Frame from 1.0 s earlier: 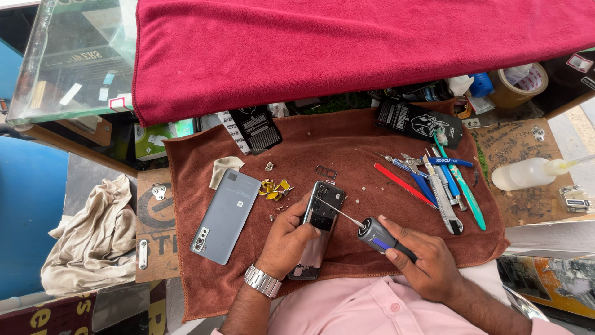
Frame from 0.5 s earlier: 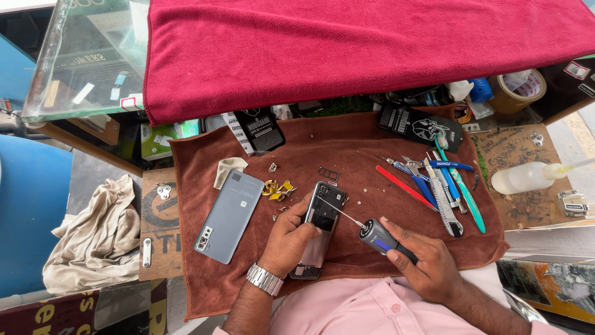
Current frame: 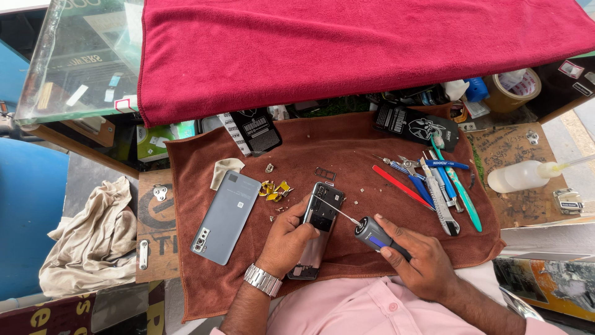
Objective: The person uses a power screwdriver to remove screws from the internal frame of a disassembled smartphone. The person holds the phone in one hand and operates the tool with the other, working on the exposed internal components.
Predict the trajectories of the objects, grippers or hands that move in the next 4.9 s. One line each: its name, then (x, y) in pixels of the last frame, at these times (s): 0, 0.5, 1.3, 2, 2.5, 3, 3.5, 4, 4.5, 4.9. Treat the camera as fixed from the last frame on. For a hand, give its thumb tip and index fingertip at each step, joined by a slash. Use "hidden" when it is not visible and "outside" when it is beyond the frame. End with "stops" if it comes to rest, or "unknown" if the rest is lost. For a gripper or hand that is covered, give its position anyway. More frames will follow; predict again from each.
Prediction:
opened black smartphone: (315, 231) (315, 231) (316, 232) (316, 230) (315, 230) (317, 233) (317, 232) (312, 228) (298, 264) (307, 244)
grey power screwdriver: (377, 237) (377, 237) (378, 236) (378, 236) (378, 236) (377, 235) (379, 235) (382, 234) (361, 269) (370, 248)
left hand: (313, 233)/(320, 193) (312, 233)/(319, 192) (313, 232)/(321, 194) (314, 231)/(318, 191) (312, 231)/(318, 191) (314, 234)/(324, 195) (313, 233)/(322, 195) (307, 226)/(313, 187) (290, 270)/(301, 239) (297, 250)/(305, 221)
right hand: (382, 251)/(379, 216) (385, 251)/(382, 217) (386, 250)/(382, 216) (386, 250)/(382, 216) (386, 250)/(383, 217) (385, 249)/(382, 215) (387, 249)/(385, 216) (388, 245)/(388, 214) (371, 285)/(367, 251) (379, 264)/(377, 230)

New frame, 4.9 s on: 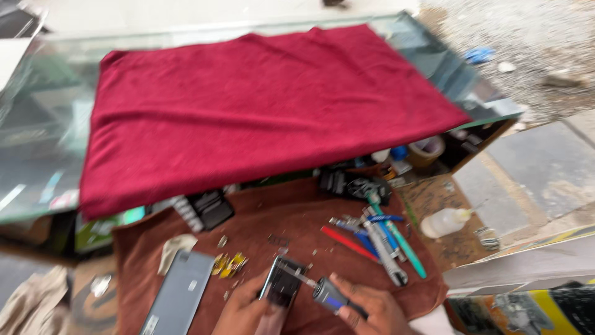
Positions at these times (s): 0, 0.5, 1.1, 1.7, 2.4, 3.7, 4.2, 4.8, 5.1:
opened black smartphone: (276, 301) (282, 288) stops
grey power screwdriver: (333, 298) (340, 280) stops
left hand: (266, 308)/(273, 277) (279, 287)/(289, 249) (276, 285)/(286, 248) (275, 284)/(286, 248) (276, 285)/(286, 248) stops
right hand: (342, 313)/(338, 279) (348, 293)/(343, 260) stops

